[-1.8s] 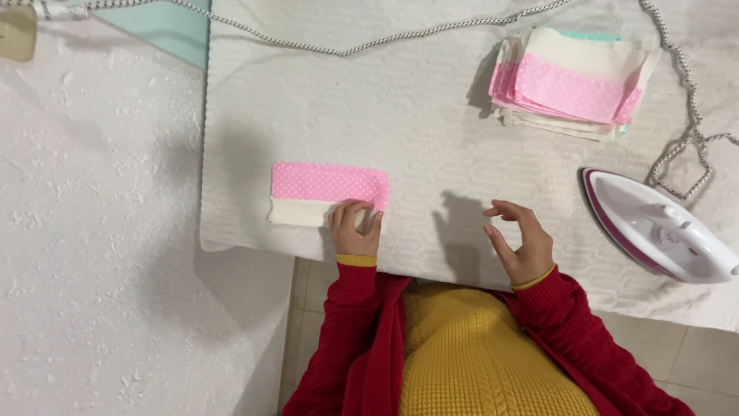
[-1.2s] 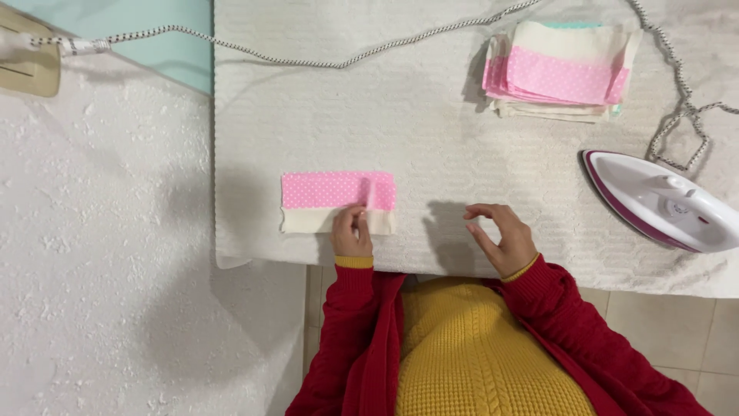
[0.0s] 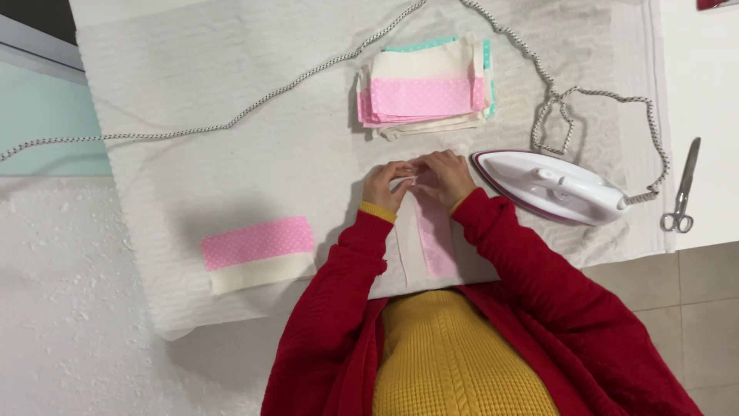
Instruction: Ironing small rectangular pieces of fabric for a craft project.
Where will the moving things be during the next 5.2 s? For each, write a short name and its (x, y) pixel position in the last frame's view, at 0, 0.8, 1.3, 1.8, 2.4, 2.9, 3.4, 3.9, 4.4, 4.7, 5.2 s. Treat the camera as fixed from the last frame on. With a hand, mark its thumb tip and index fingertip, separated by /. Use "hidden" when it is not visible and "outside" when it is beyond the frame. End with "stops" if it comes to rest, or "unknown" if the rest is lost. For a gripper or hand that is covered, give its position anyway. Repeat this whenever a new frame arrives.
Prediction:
white and magenta iron: (546, 187) (546, 187) (546, 187) (546, 187) (546, 187) (546, 187) (520, 180) (494, 176) (470, 172) (480, 170) (464, 169)
left hand: (411, 182)/(407, 167) (392, 180)/(395, 172) (389, 190)/(393, 179) (413, 214)/(408, 186) (423, 205)/(416, 175) (429, 204)/(424, 173) (435, 204)/(432, 172) (423, 209)/(410, 180) (408, 213)/(394, 187) (413, 209)/(407, 181) (406, 210)/(398, 188)
right hand: (419, 189)/(419, 165) (416, 179)/(414, 174) (415, 180)/(414, 174) (414, 183)/(415, 175) (442, 183)/(433, 172) (499, 166)/(499, 154) (518, 193)/(535, 170) (491, 191)/(508, 170) (468, 186)/(480, 160) (479, 186)/(491, 161) (461, 183)/(471, 159)

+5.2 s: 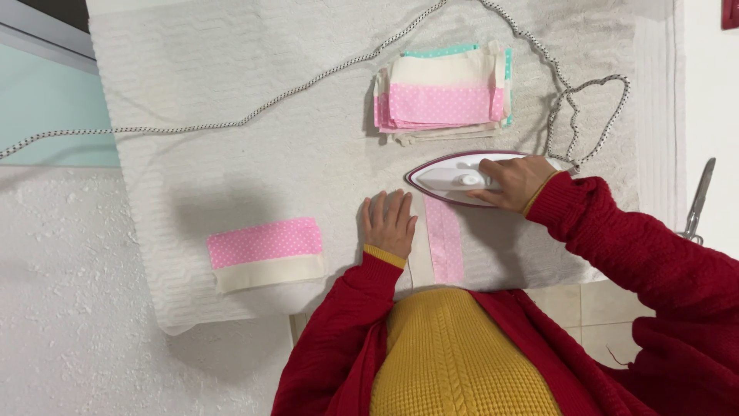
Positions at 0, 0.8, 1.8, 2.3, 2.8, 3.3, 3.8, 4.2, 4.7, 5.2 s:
white and magenta iron: (476, 179) (460, 179) (520, 176) (451, 182) (458, 180) (530, 191) (556, 194) stops
pink dotted and cream fabric piece: (430, 235) (432, 232) (432, 232) (432, 232) (432, 232) (432, 232) (432, 240) (406, 221) (410, 214) (412, 210)
left hand: (414, 217)/(408, 194) (397, 211)/(385, 197) (394, 210)/(401, 192) (386, 210)/(387, 204) (387, 207)/(387, 201) (420, 187)/(420, 176) (417, 192)/(418, 183) (367, 208)/(368, 197) (413, 262)/(414, 252) (416, 256)/(414, 246)
right hand: (472, 194)/(483, 169) (452, 196)/(469, 177) (512, 191)/(528, 171) (441, 194)/(462, 179) (449, 196)/(467, 179) (526, 199)/(545, 183) (439, 223)/(461, 176) (432, 236)/(430, 220) (410, 175)/(405, 157) (416, 175)/(415, 157)

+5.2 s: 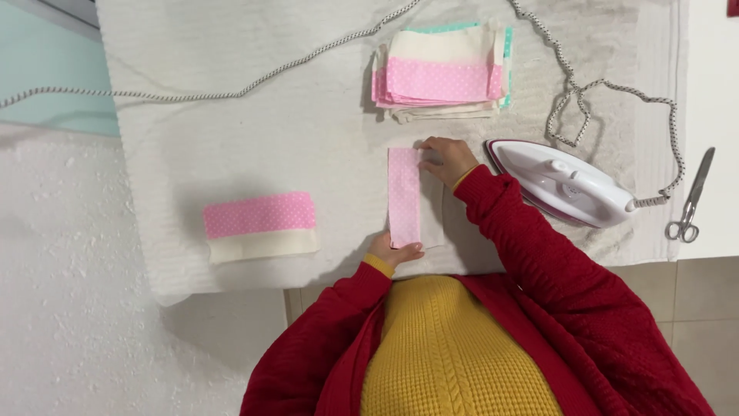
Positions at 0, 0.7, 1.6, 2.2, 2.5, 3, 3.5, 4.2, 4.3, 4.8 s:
pink dotted and cream fabric piece: (417, 198) (418, 209) (422, 202) (425, 201) (427, 203) stops
left hand: (418, 246)/(416, 237) (401, 169)/(397, 149) (397, 174)/(401, 165) (401, 184)/(413, 163) (401, 183)/(415, 162) (415, 189)/(420, 161) (408, 177)/(411, 157) (402, 169)/(403, 162) (399, 171)/(401, 163) (396, 177)/(403, 165)
right hand: (422, 164)/(421, 146) (419, 170)/(419, 159) (429, 169)/(423, 161) (442, 171)/(430, 160) (447, 171)/(439, 161) (448, 172)/(437, 158) (447, 169)/(441, 158) (422, 166)/(426, 161) (422, 168)/(425, 161) (429, 170)/(428, 162)

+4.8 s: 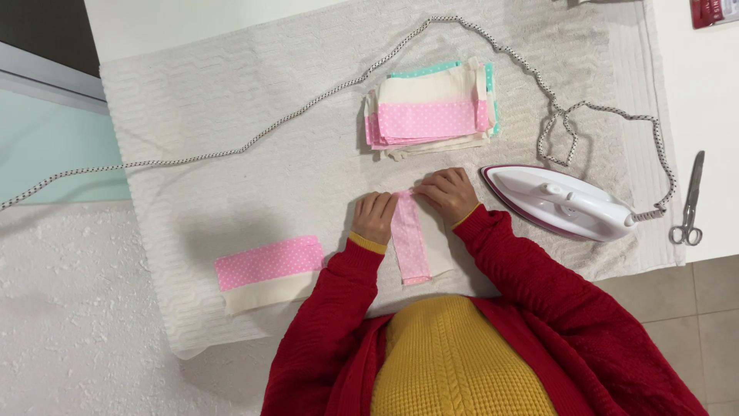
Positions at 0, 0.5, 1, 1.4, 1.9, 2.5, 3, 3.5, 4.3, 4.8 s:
white and magenta iron: (555, 202) (555, 202) (555, 202) (555, 202) (555, 202) (556, 184) (487, 190) (486, 192) (469, 192) (456, 190)
pink dotted and cream fabric piece: (420, 236) (421, 235) (421, 234) (420, 234) (427, 228) (424, 218) (421, 234) (425, 238) stops
left hand: (390, 206)/(394, 194) (399, 206)/(407, 191) (403, 209)/(412, 195) (400, 208)/(412, 192) (409, 200)/(420, 173) (408, 193)/(423, 168) (407, 215)/(414, 193) (403, 210)/(408, 196) (393, 205)/(396, 197) (391, 209)/(395, 202)
right hand: (420, 197)/(418, 189) (424, 195)/(419, 189) (426, 196)/(417, 186) (436, 190)/(431, 184) (439, 184)/(432, 174) (545, 184)/(561, 166) (486, 202)/(503, 184) (485, 205)/(504, 186) (466, 205)/(479, 180) (454, 203)/(468, 183)

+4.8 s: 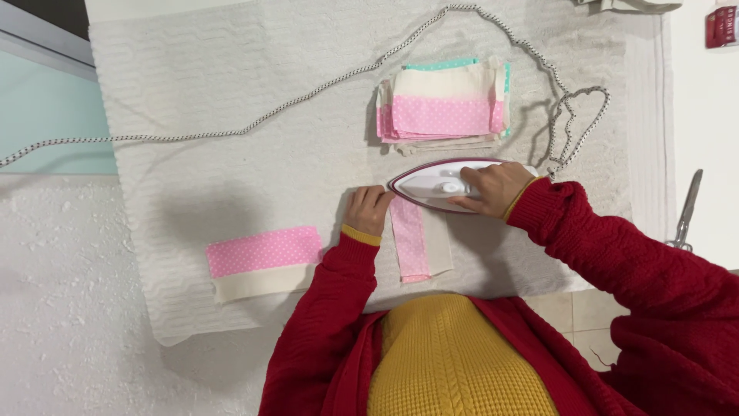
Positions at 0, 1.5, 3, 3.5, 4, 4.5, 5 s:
white and magenta iron: (457, 186) (504, 199) (448, 180) (456, 187) (494, 206) (540, 211) (540, 211)
pink dotted and cream fabric piece: (421, 233) (423, 232) (423, 232) (423, 232) (418, 236) (420, 233) (427, 120)
left hand: (385, 201)/(390, 194) (377, 215)/(384, 192) (371, 203)/(364, 175) (370, 217)/(373, 185) (406, 195)/(406, 185) (416, 198)/(414, 193) (373, 110)/(356, 95)
right hand: (452, 200)/(467, 180) (500, 212)/(515, 190) (438, 192)/(456, 176) (449, 201)/(466, 183) (486, 215)/(506, 204) (482, 229)/(502, 180) (474, 117)/(476, 79)

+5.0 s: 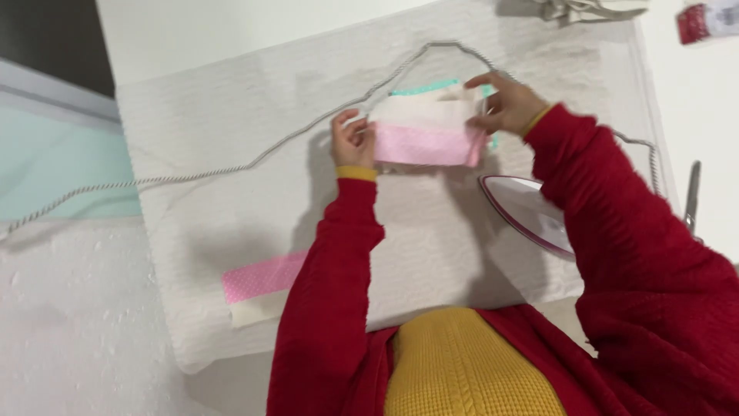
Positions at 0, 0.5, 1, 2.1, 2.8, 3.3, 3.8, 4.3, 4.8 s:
pink dotted and cream fabric piece: (426, 129) (428, 105) stops
pink dotted and cream fabric piece: (275, 289) (275, 289) (269, 274) (364, 277) (429, 242) (429, 240) (431, 236) stops
left hand: (374, 126)/(357, 112) (342, 257)/(334, 255) (310, 268)/(305, 267) (358, 278)/(352, 271) (425, 205)/(423, 186) (409, 199)/(407, 186) (401, 204)/(408, 198) (402, 211)/(406, 201) (419, 231)/(424, 214)
right hand: (470, 122)/(469, 87) (468, 172)/(470, 165) (449, 229)/(444, 224) (395, 295)/(374, 246) (455, 237)/(465, 232) (419, 200)/(422, 192) (424, 201)/(424, 197) stops

